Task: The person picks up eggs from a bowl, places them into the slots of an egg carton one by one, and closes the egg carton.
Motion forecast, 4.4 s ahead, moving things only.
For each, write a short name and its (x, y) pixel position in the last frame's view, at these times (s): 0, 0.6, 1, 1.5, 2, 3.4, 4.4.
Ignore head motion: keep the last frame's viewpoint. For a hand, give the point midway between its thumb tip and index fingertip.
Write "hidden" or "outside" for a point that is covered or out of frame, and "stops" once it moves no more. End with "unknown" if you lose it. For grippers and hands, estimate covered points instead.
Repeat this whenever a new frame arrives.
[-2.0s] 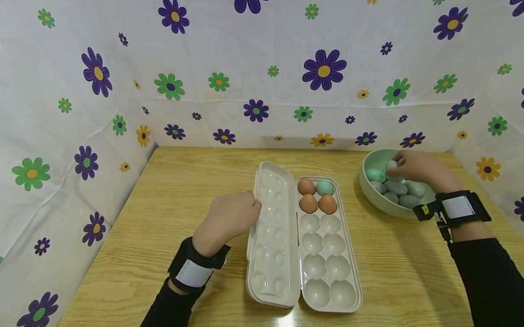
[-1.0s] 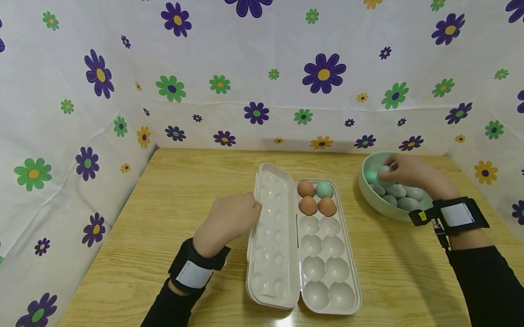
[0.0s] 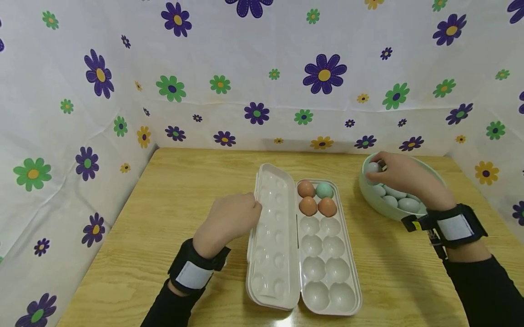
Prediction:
gray egg: (373, 170) (360, 176) (347, 185) (332, 197) (319, 207) (309, 224) (309, 224)
right hand: (354, 170) (341, 176) (329, 184) (317, 194) (305, 204) (295, 216) (295, 216)

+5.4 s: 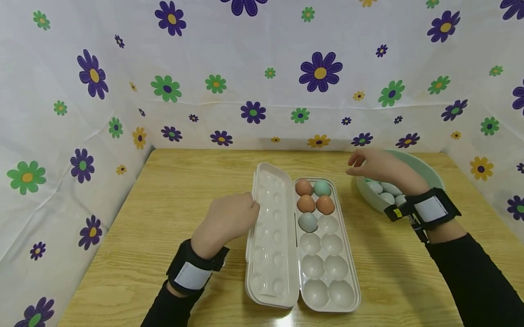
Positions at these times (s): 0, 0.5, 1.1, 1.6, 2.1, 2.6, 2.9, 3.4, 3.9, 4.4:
right hand: (334, 169) (365, 159) (374, 164) (371, 172) (371, 175) (372, 175) (372, 175) (370, 176) (371, 174) (372, 172)

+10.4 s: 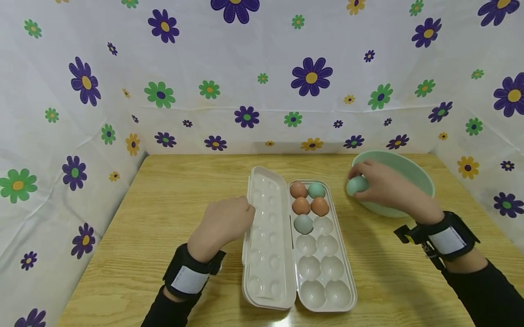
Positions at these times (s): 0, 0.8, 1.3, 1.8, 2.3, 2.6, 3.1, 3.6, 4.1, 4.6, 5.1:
pale mint egg: (357, 186) (338, 202) (329, 213) (325, 216) (324, 218) (323, 219) (322, 223) stops
right hand: (337, 185) (321, 202) (313, 211) (310, 216) (307, 217) (307, 218) (308, 221) (308, 221) (310, 218) (313, 209) (325, 185)

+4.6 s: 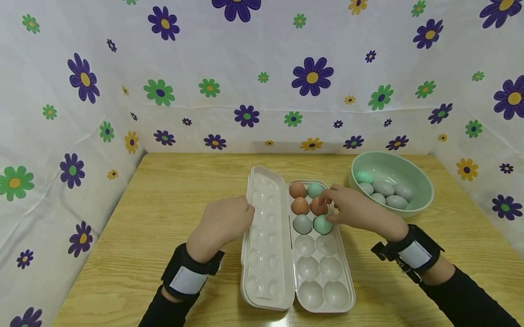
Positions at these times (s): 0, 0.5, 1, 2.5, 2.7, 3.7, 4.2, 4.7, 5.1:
right hand: (312, 209) (324, 185) (342, 169) (348, 178) (349, 178) (349, 179) (349, 176) stops

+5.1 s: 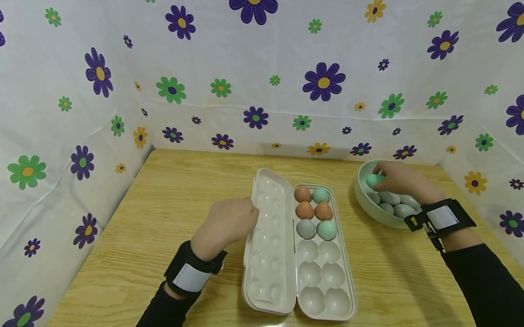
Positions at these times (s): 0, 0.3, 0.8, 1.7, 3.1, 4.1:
bright green egg: (374, 181) (374, 181) (371, 184) (347, 210) (310, 247) (308, 248)
right hand: (358, 180) (358, 181) (354, 184) (330, 209) (301, 243) (298, 245)

